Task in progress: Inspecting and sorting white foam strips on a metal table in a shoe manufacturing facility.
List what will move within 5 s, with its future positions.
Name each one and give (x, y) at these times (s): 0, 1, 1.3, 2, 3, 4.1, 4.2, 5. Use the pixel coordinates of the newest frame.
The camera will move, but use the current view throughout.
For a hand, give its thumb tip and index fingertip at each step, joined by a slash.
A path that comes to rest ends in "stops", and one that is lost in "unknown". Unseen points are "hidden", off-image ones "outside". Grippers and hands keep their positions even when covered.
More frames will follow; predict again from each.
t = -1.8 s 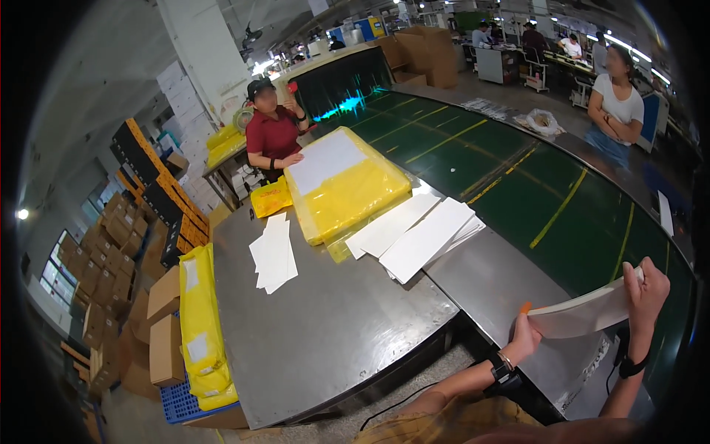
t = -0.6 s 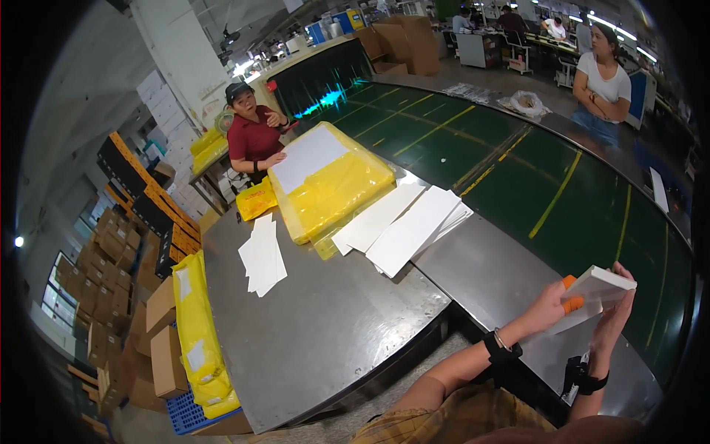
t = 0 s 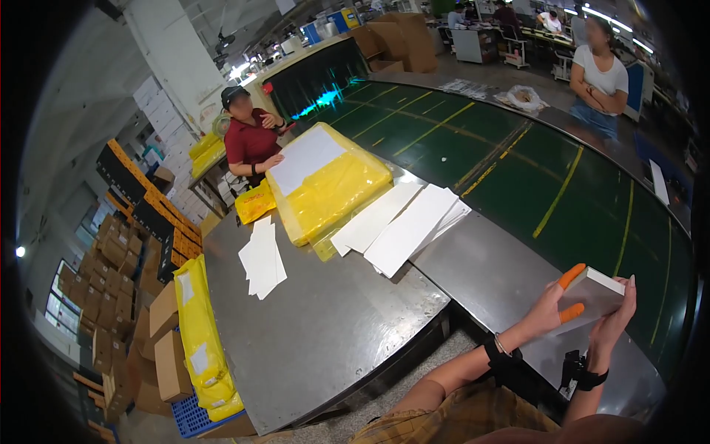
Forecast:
stack of white foam strips: (590, 297) (591, 307) (582, 314) (582, 322) (557, 317) (555, 318) (555, 318) (561, 318)
left hand: (581, 308)/(578, 275) (581, 278)/(590, 276) (574, 287)/(582, 279) (567, 286)/(578, 276) (543, 319)/(536, 308) (556, 276)/(545, 265) (543, 295)/(530, 292) (547, 289)/(533, 292)
right hand: (634, 282)/(619, 286) (617, 308)/(598, 313) (605, 311)/(588, 313) (568, 320)/(583, 319) (595, 330)/(604, 325) (559, 337)/(578, 334) (558, 336)/(577, 332) (605, 324)/(609, 318)

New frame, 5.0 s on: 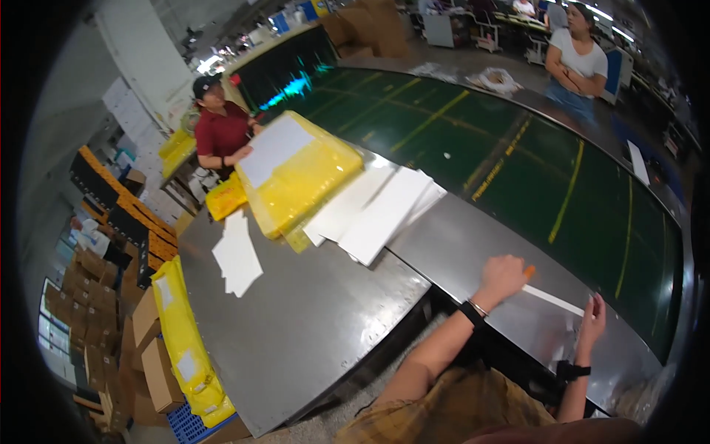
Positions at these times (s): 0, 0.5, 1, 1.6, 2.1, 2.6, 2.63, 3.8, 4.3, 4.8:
stack of white foam strips: (546, 297) (540, 298) (534, 298) (530, 306) (531, 298) (530, 303) (530, 303) (539, 280) (532, 296) (538, 302)
left hand: (530, 269)/(516, 272) (524, 269)/(511, 270) (490, 279)/(485, 263) (486, 267)/(484, 259) (484, 259)/(488, 256) (485, 264)/(486, 261) (485, 263)/(485, 260) (485, 263)/(484, 260) (490, 265)/(489, 261) (496, 268)/(498, 266)
right hand: (591, 302)/(594, 296) (589, 303)/(582, 300) (589, 308)/(582, 305) (587, 319)/(574, 313) (583, 314)/(573, 313) (581, 316)/(572, 314) (581, 316)/(572, 313) (580, 311)/(571, 307) (592, 312)/(585, 305) (595, 317)/(588, 310)

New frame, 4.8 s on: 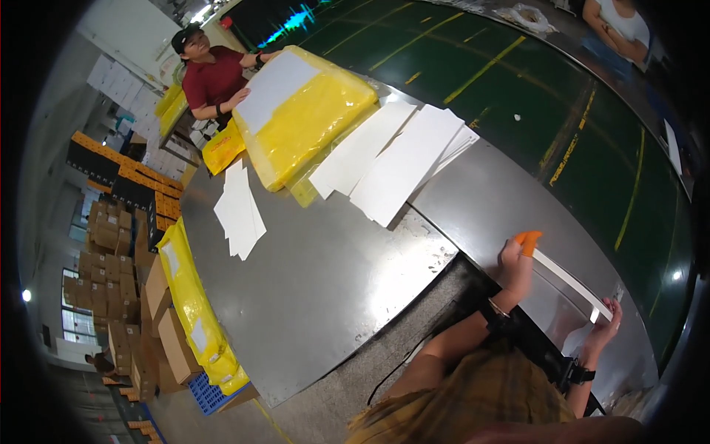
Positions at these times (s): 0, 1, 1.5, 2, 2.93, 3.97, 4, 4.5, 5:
left hand: (532, 238)/(534, 235) (517, 231)/(524, 227) (516, 228)/(523, 225) (513, 227)/(522, 223) (512, 225)/(522, 220) (512, 228)/(520, 225) (513, 229)/(520, 226) (546, 220)/(541, 202) (582, 264)/(570, 262)
right hand: (619, 310)/(613, 298) (612, 304)/(610, 293) (612, 303)/(606, 291) (611, 303)/(610, 290) (608, 295)/(611, 286) (571, 282)/(577, 277) (570, 282)/(577, 278) (558, 293)/(571, 293) (560, 290)/(574, 286)

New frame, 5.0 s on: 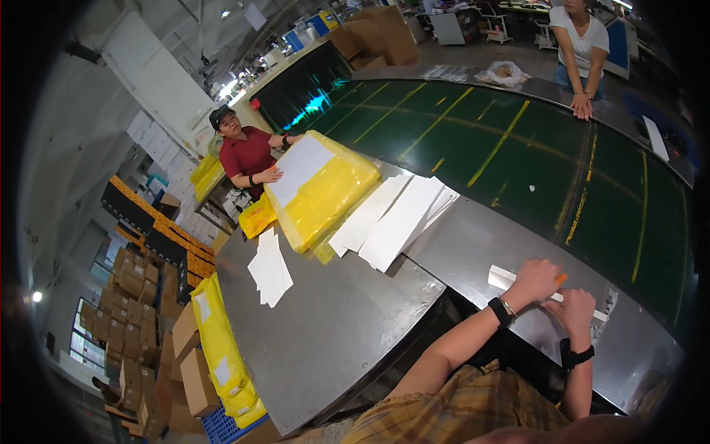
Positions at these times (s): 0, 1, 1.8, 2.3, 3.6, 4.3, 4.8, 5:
stack of white foam strips: (552, 296) (551, 296) (542, 295) (546, 267) (561, 302) (546, 305) (547, 286) (551, 284)
left hand: (560, 277)/(550, 280) (560, 278)/(549, 282) (495, 258)/(491, 246) (551, 242)/(539, 204) (514, 278)/(517, 252) (392, 301)/(372, 280) (160, 328)/(142, 337) (149, 335)/(138, 344)
right hand: (545, 306)/(560, 301) (545, 307)/(556, 296) (541, 306)/(554, 305) (532, 288)/(540, 287) (555, 313)/(566, 310) (549, 317)/(563, 313) (553, 303)/(566, 296) (556, 300)/(569, 291)

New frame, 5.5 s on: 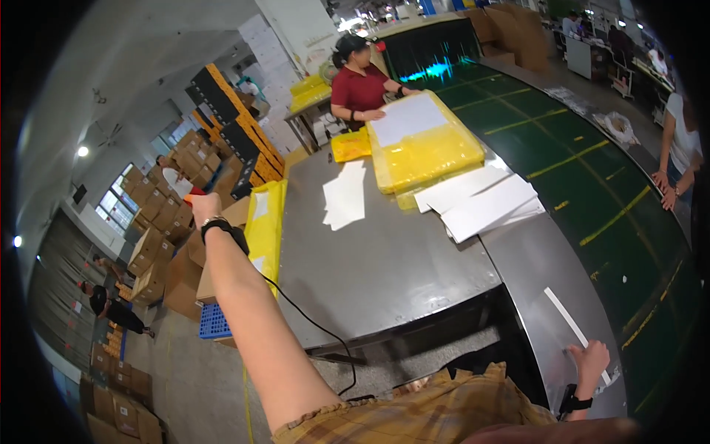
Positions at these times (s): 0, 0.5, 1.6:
left hand: (205, 197)/(200, 201) (232, 160)/(219, 162) (285, 126)/(279, 125)

